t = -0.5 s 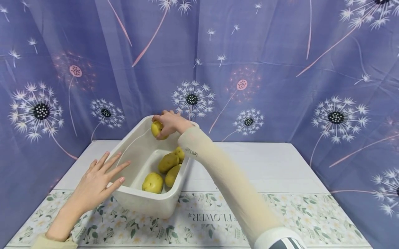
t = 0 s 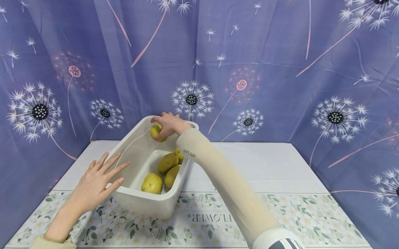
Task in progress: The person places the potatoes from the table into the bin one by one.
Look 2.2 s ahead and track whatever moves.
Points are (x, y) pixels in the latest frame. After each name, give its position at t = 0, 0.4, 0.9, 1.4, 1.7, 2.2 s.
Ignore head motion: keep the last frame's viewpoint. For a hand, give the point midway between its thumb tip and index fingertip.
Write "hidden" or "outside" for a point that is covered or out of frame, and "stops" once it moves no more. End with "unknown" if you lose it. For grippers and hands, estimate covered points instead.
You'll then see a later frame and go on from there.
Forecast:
yellow potato: (156, 131) (150, 162) stops
right hand: (155, 130) (159, 129) (169, 128) (176, 127) (180, 128) (186, 134)

